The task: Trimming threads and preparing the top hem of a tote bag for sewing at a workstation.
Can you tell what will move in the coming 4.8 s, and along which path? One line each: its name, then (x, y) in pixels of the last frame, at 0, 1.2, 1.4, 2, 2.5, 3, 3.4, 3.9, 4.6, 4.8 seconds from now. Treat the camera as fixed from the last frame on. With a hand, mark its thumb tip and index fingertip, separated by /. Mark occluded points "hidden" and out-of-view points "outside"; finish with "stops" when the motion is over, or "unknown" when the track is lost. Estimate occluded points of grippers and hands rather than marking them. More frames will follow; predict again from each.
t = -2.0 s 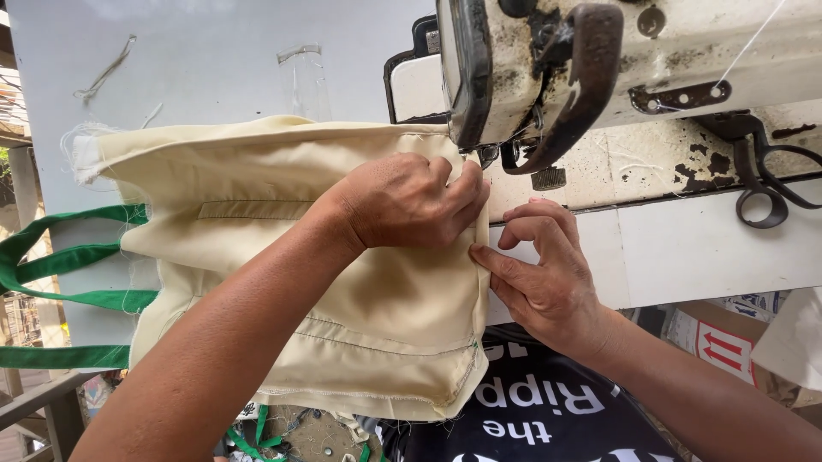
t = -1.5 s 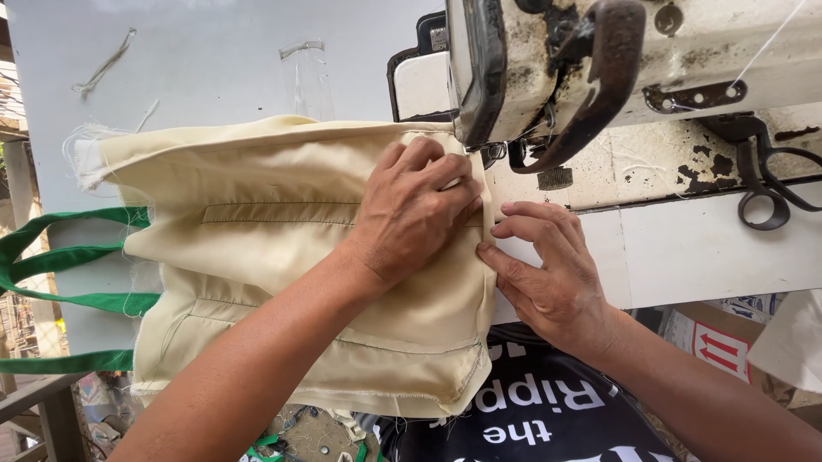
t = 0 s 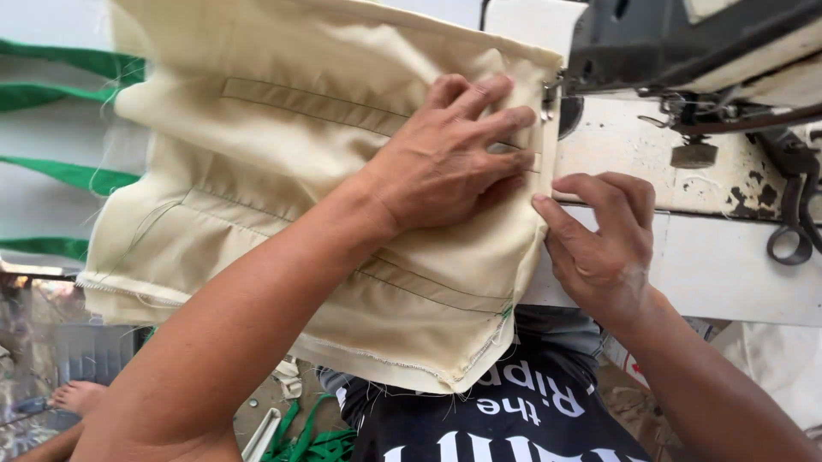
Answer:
cream tote bag with green handles: (327, 186) (339, 145) (337, 132) (341, 119) (337, 116) (326, 93) (344, 65) (317, 78) (335, 74) (316, 69)
left hand: (524, 175)/(529, 163) (522, 134)/(537, 121) (523, 122)/(538, 108) (526, 122)/(541, 111) (530, 117)/(539, 110) (400, 307)/(402, 197) (407, 212)/(369, 243) (455, 158)/(416, 172) (433, 292)/(427, 280) (395, 285)/(382, 280)
right hand: (557, 203)/(535, 198) (538, 159)/(537, 146) (547, 151)/(541, 136) (544, 152)/(537, 137) (545, 151)/(538, 134) (495, 298)/(509, 279) (408, 309)/(407, 285) (426, 200)/(468, 159) (408, 239)/(396, 186) (470, 293)/(467, 257)

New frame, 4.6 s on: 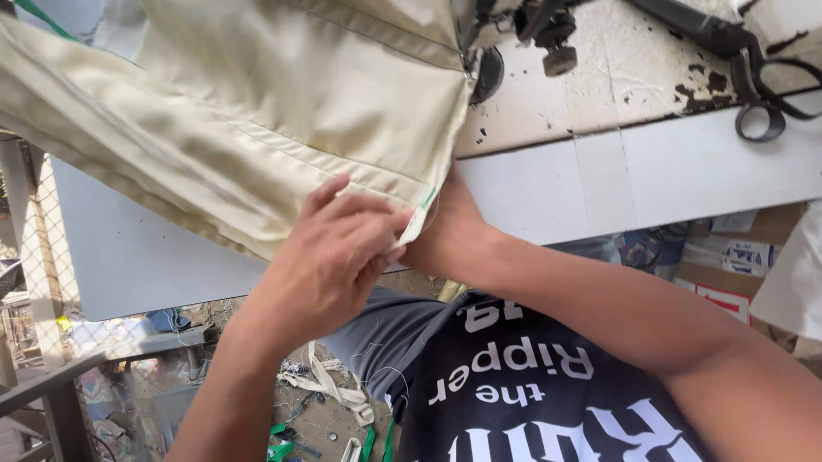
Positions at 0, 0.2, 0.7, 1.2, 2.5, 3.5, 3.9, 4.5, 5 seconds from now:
cream tote bag with green handles: (270, 96) (260, 99) (255, 114) (273, 124) (280, 126) (246, 116) (243, 115) (244, 123) (239, 108)
left hand: (399, 244)/(393, 237) (379, 255)/(368, 255) (378, 242)/(376, 233) (390, 216)/(381, 212) (411, 241)/(407, 238) (407, 219)/(383, 218) (393, 195)/(387, 187) (396, 195)/(397, 172) (407, 200)/(394, 179)
right hand: (386, 217)/(358, 173) (452, 248)/(438, 216) (413, 185)/(408, 186) (408, 187)/(406, 190) (440, 201)/(432, 202) (403, 206)/(397, 203) (403, 174)/(398, 169) (415, 165)/(416, 157) (740, 98)/(727, 52)

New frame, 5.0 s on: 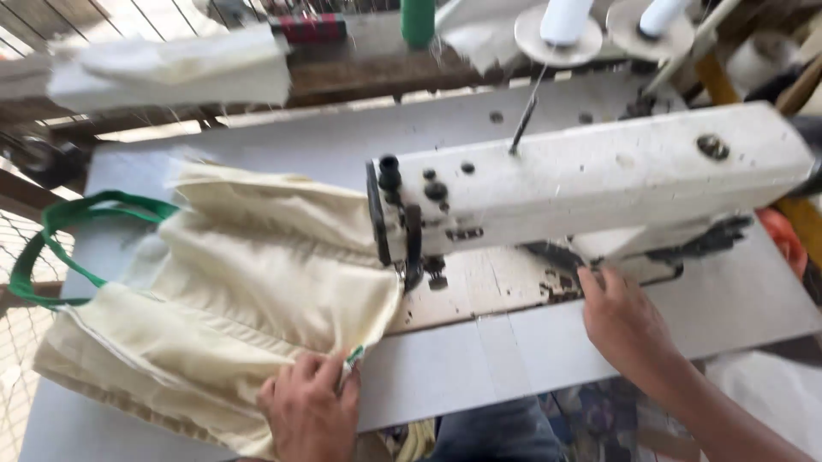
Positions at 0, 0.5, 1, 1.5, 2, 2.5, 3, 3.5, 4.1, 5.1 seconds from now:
cream tote bag with green handles: (231, 302) (231, 282) (241, 281) (243, 268) (235, 267) (232, 271) (238, 274) (260, 274) (240, 280) (250, 292)
large black scissors: (572, 262) (618, 278) (460, 303) (405, 292) (397, 293) (403, 285) (470, 364) (578, 278) (578, 268) (578, 268)
left hand: (355, 374)/(346, 355) (336, 350)/(336, 338) (329, 349)/(335, 333) (329, 340)/(333, 326) (322, 341)/(305, 359) (324, 346)/(326, 348) (324, 348)/(335, 327) (268, 227)/(265, 192) (318, 369)/(322, 364) (354, 386)/(342, 402)
right hand: (591, 299)/(575, 270) (649, 319)/(670, 315) (492, 349)/(504, 304) (438, 336)/(436, 277) (424, 335)/(428, 288) (425, 313)/(443, 280) (477, 340)/(500, 330) (586, 323)/(620, 308) (476, 358)/(464, 331) (363, 352)/(360, 347)

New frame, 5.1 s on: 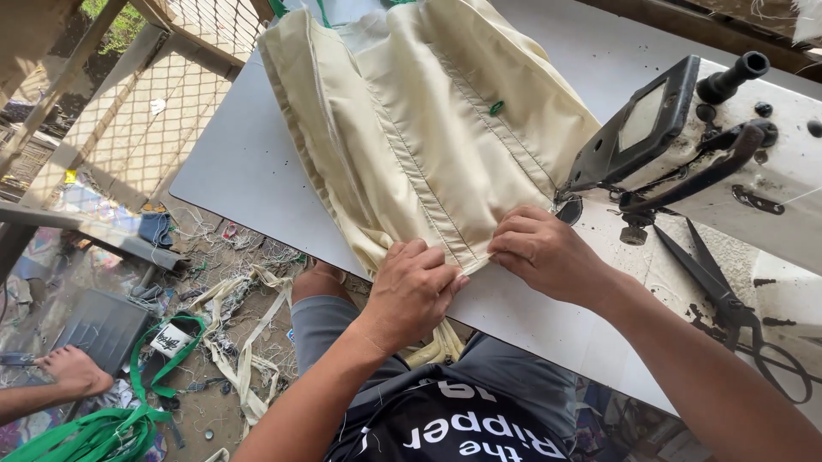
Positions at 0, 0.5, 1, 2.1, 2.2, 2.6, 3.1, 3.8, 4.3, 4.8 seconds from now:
cream tote bag with green handles: (424, 135) (425, 141) (424, 140) (413, 161) (406, 169) (447, 190) (474, 208) (400, 210) (423, 198) (421, 190)
left hand: (465, 276)/(445, 282) (462, 276)/(452, 273) (459, 277)/(451, 280) (483, 261)/(459, 267) (492, 237)/(473, 240) (502, 216)/(490, 198) (472, 266)/(467, 248) outside/(296, 449) (524, 275)/(552, 262) (523, 287)/(537, 278)
right hand: (488, 253)/(486, 247) (481, 263)/(470, 256) (480, 265)/(479, 259) (487, 256)/(494, 261) (500, 237)/(507, 252) (517, 219)/(529, 235) (545, 225)/(552, 224) (527, 315)/(530, 321) (533, 327)/(525, 318) (534, 325)/(523, 310)

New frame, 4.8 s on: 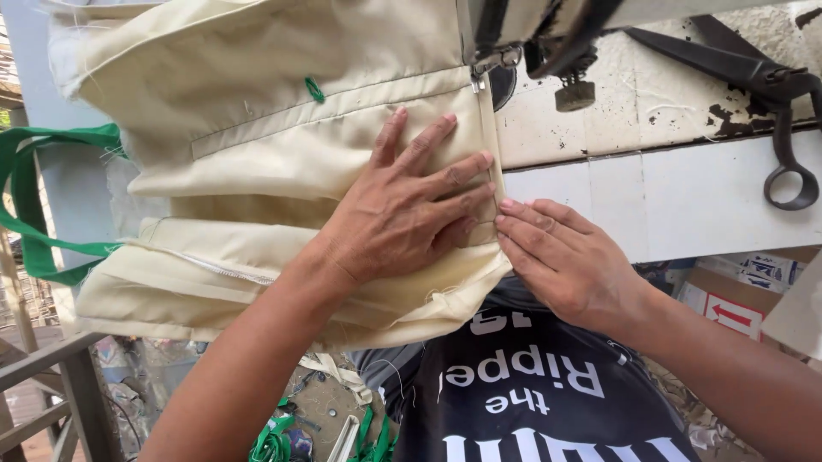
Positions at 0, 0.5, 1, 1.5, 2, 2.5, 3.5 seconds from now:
cream tote bag with green handles: (295, 173) (289, 146) (270, 106) (260, 131) (242, 124) (238, 97) (257, 94)
left hand: (479, 216)/(494, 191) (472, 193)/(497, 161) (450, 128)/(466, 113) unknown
right hand: (515, 249)/(497, 236) (500, 221)/(488, 213) (483, 160)/(476, 152) (468, 159)/(467, 147) (470, 157)/(467, 143) (493, 155)/(497, 150) (488, 152)/(483, 138)

